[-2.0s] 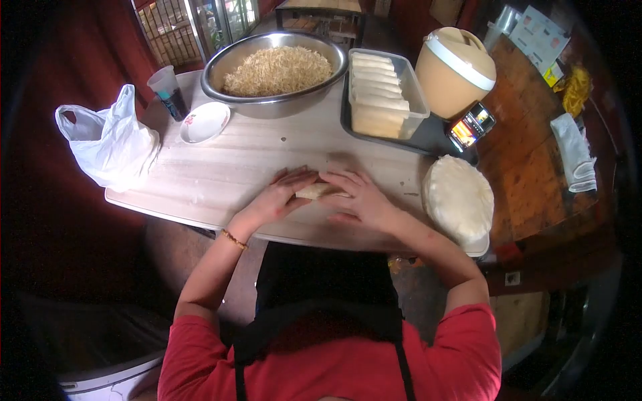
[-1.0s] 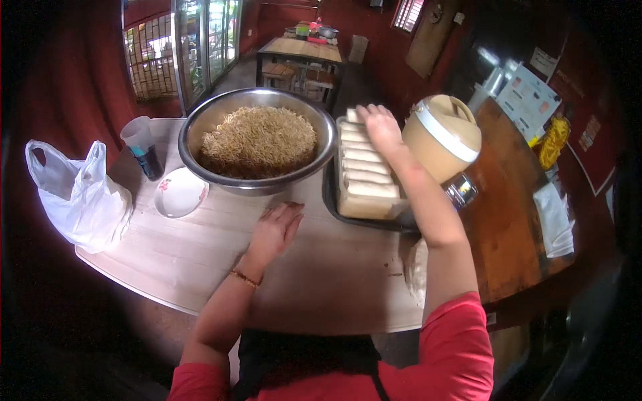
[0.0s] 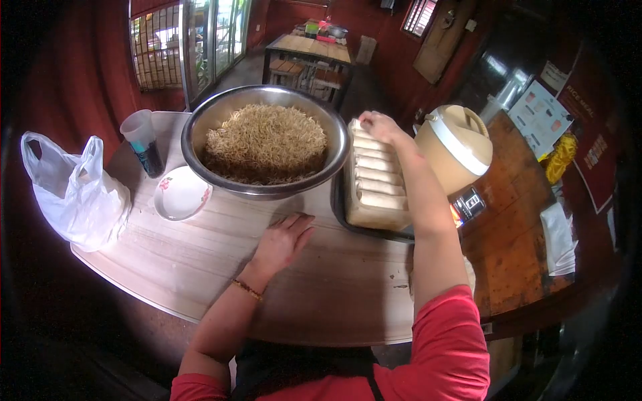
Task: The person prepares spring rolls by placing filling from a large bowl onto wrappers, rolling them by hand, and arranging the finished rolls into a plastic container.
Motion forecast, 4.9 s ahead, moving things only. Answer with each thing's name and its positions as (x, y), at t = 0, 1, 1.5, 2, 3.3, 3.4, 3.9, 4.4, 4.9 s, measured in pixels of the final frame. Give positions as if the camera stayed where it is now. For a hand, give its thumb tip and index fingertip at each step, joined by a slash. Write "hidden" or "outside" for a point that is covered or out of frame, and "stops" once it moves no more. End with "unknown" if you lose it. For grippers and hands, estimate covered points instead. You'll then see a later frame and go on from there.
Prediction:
thin round spring roll wrapper: (440, 284) (440, 284) (440, 284) (440, 284) (467, 276) (482, 272) (498, 254) (476, 256) (374, 281)
left hand: (311, 229)/(312, 215) (314, 235)/(313, 226) (312, 233)/(313, 228) (297, 225)/(295, 216) (434, 325)/(452, 305) (432, 330)/(452, 311) (426, 338)/(447, 309) (424, 296)/(420, 277) (343, 285)/(339, 266)
right hand: (362, 121)/(361, 119) (360, 124)/(366, 112) (347, 118)/(365, 107) (454, 261)/(458, 248) (493, 280)/(490, 282) (516, 268)/(510, 264) (546, 239)/(541, 229) (521, 237)/(515, 232) (434, 309)/(441, 301)

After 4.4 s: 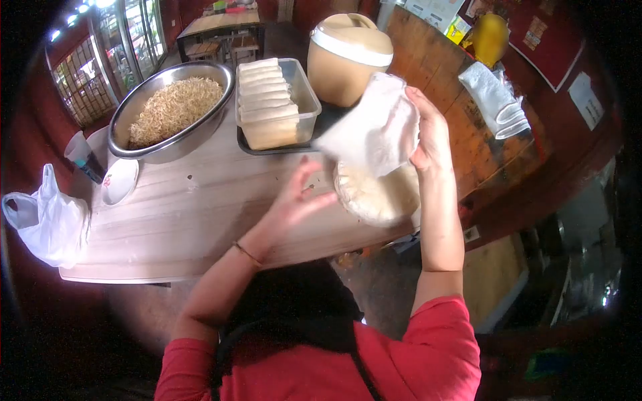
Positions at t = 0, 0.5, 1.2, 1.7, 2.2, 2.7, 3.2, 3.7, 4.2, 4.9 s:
thin round spring roll wrapper: (373, 130) (292, 195) (287, 191) stops
thin round spring roll wrapper: (378, 192) (378, 192) (374, 173) (374, 170) stops
left hand: (328, 188)/(320, 171) (251, 203)/(248, 189) (339, 233)/(349, 218) (339, 230)/(349, 218) (346, 219)/(363, 197) (345, 219)/(363, 194) (344, 217)/(361, 196) (344, 218)/(359, 197) (344, 219)/(361, 195) (342, 216)/(359, 192)
right hand: (411, 88)/(400, 86) (357, 204)/(363, 194) (365, 201)/(367, 198) (370, 194)/(373, 192) (376, 190)/(379, 187) (373, 192)/(372, 192) (368, 195)/(368, 194) (374, 190)/(373, 190) (370, 193)/(370, 193) (366, 189)/(369, 186)

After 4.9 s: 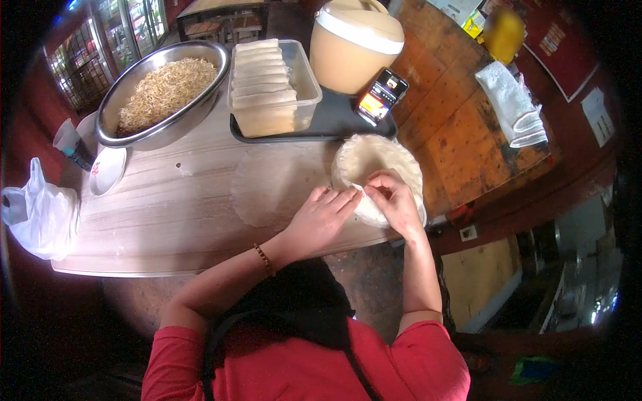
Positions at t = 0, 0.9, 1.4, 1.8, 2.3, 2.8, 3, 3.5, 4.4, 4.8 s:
thin round spring roll wrapper: (378, 170) (381, 172) (383, 177) (387, 171) (385, 167) (428, 148) (440, 131) (456, 124) (147, 238) (143, 221)
left hand: (339, 216)/(359, 191) (362, 192)/(357, 188) (353, 195)/(348, 188) (356, 192)/(350, 185) (370, 199)/(378, 181) (370, 201)/(367, 185) (372, 200)/(365, 185) (360, 167)/(337, 123) (166, 195)/(175, 187) (159, 193)/(162, 187)
right hand: (367, 188)/(369, 185) (370, 185)/(370, 185) (391, 171)/(387, 175) (360, 188)/(364, 183) (389, 166)/(390, 166) (484, 113)/(484, 105) (507, 83)/(507, 77) (441, 67)/(438, 72) (227, 175)/(229, 174) (208, 161)/(213, 152)

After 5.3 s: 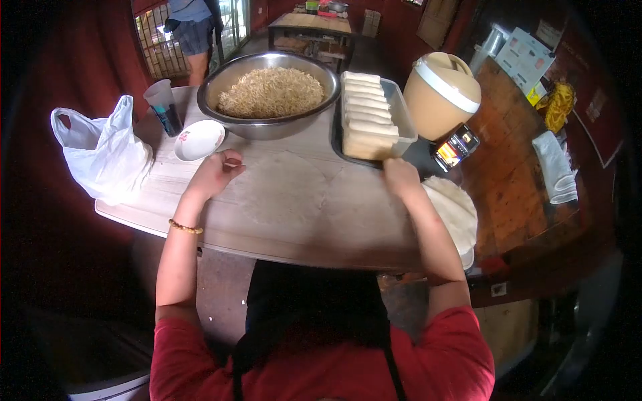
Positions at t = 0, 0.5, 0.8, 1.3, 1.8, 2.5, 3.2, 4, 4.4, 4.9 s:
thin round spring roll wrapper: (356, 213) (356, 213) (349, 206) (364, 175) (298, 167) (293, 220) (297, 217) stops
left hand: (241, 166)/(238, 159) (306, 201)/(312, 185) (319, 199)/(326, 177) (324, 171)/(325, 149) (253, 127)/(258, 123) (260, 208)/(257, 202) (250, 149)/(247, 149) stops
right hand: (381, 170)/(385, 168) (381, 180)/(390, 174) (377, 174)/(385, 172) (374, 132)/(373, 124) (342, 124)/(344, 125) (320, 203)/(319, 188) (260, 124)/(253, 110) (286, 122)/(279, 110) (279, 126)/(274, 118) (279, 120)/(270, 116)

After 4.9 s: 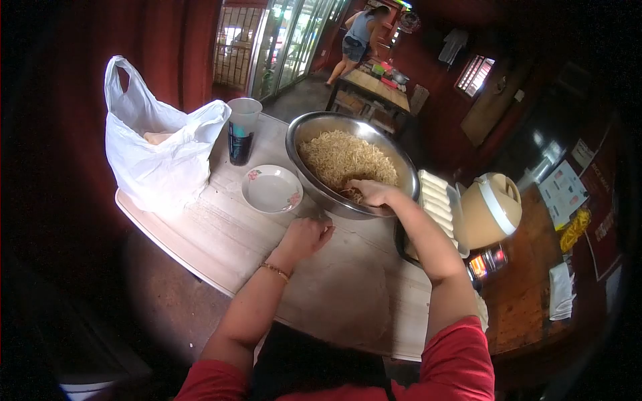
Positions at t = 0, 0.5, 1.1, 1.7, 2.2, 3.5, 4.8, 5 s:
handful of bean sprout filling: (354, 194) (357, 190) (356, 183) (354, 198) (352, 198) (351, 276) (344, 286) (351, 285)
left hand: (332, 228)/(326, 227) (333, 228)/(326, 228) (332, 227)/(326, 226) (332, 226)/(327, 226) (334, 227)/(329, 226) (338, 253)/(333, 232) (349, 301)/(356, 277) (361, 301)/(360, 275)
right hand: (358, 200)/(347, 190) (357, 196)/(350, 188) (357, 192)/(351, 179) (350, 190)/(349, 195) (353, 202)/(347, 193) (359, 289)/(351, 273) (361, 294)/(359, 278) (363, 297)/(362, 277)

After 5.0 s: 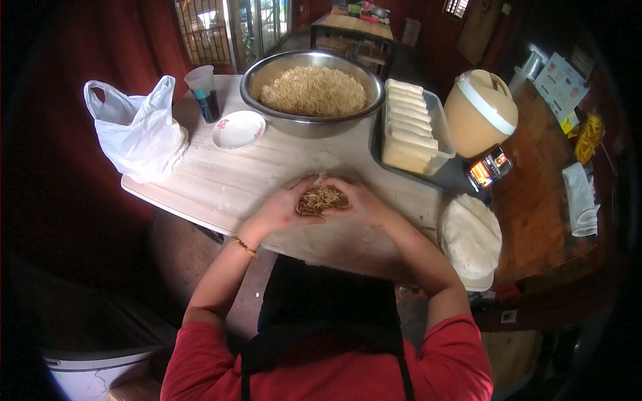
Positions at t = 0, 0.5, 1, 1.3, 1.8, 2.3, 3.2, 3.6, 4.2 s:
left hand: (321, 210)/(317, 184) (319, 213)/(320, 184) (313, 212)/(315, 182) (318, 212)/(319, 183) (270, 172)/(268, 167) (283, 160)/(278, 158) (306, 210)/(307, 194) (307, 213)/(306, 197) (293, 224)/(304, 207)
right hand: (327, 208)/(323, 187) (329, 212)/(329, 180) (327, 214)/(323, 184) (328, 213)/(322, 187) (357, 174)/(365, 171) (349, 167)/(354, 165) (342, 206)/(336, 192) (337, 212)/(338, 195) (349, 238)/(336, 210)

